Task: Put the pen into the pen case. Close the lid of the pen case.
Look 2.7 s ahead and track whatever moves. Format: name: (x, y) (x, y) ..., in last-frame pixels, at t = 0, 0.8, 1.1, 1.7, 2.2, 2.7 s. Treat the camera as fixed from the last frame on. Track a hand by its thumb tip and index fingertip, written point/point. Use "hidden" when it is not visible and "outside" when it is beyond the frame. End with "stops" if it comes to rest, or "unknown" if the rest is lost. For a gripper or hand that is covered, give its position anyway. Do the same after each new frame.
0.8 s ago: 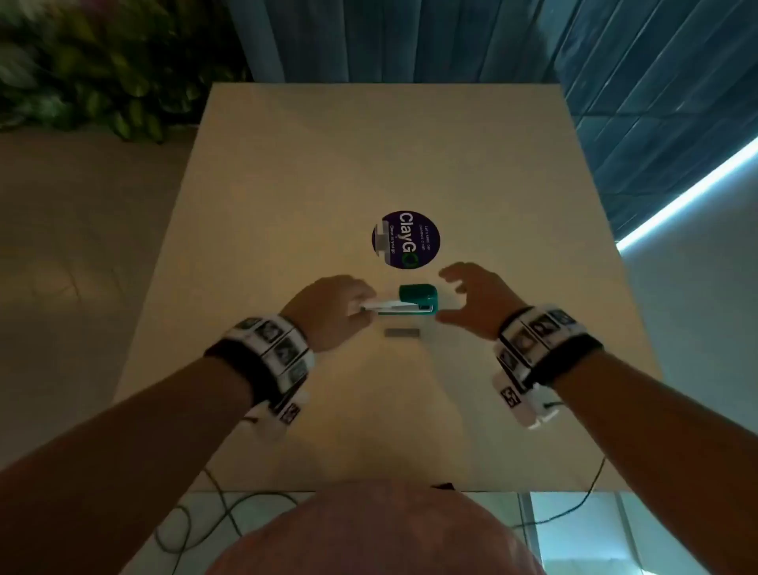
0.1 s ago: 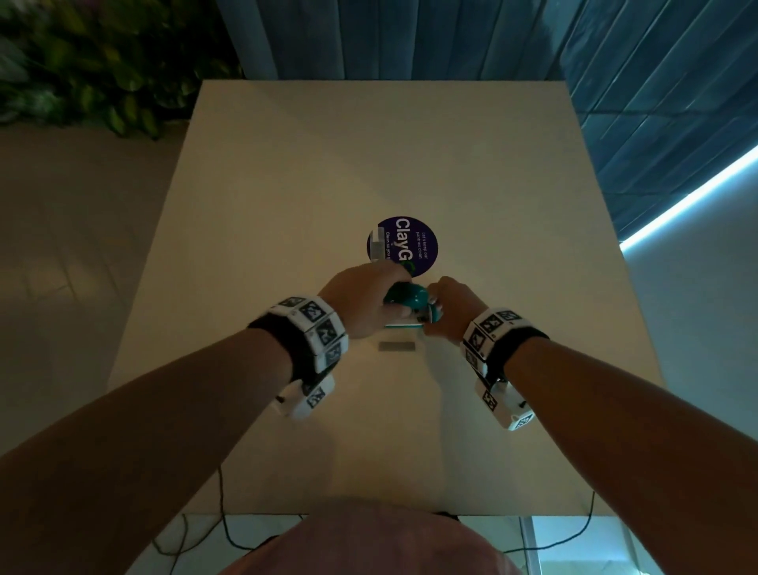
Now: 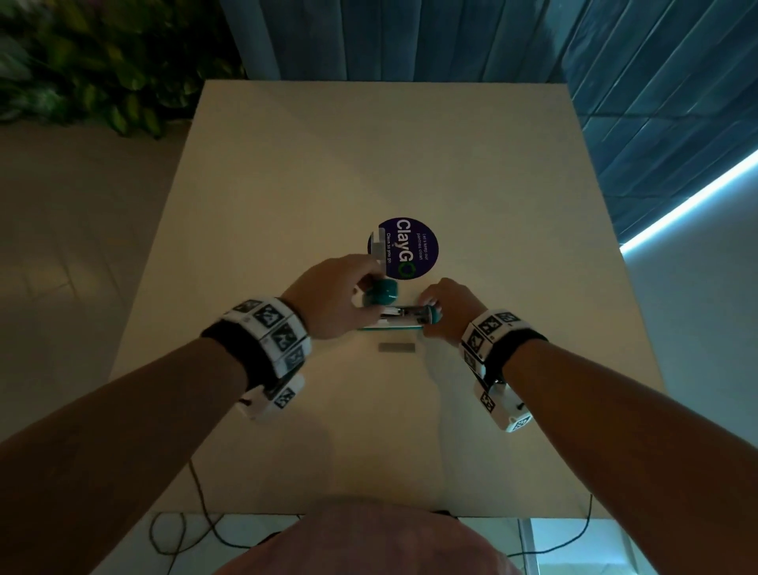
teal and white stapler: (397, 312) (355, 316) stops
left hand: (381, 311)/(382, 284) (298, 330)/(298, 312) stops
right hand: (422, 332)/(421, 306) (388, 345)/(387, 321) (388, 352)/(383, 346) (402, 306)/(398, 310) (396, 305)/(394, 313) (422, 326)/(418, 308)

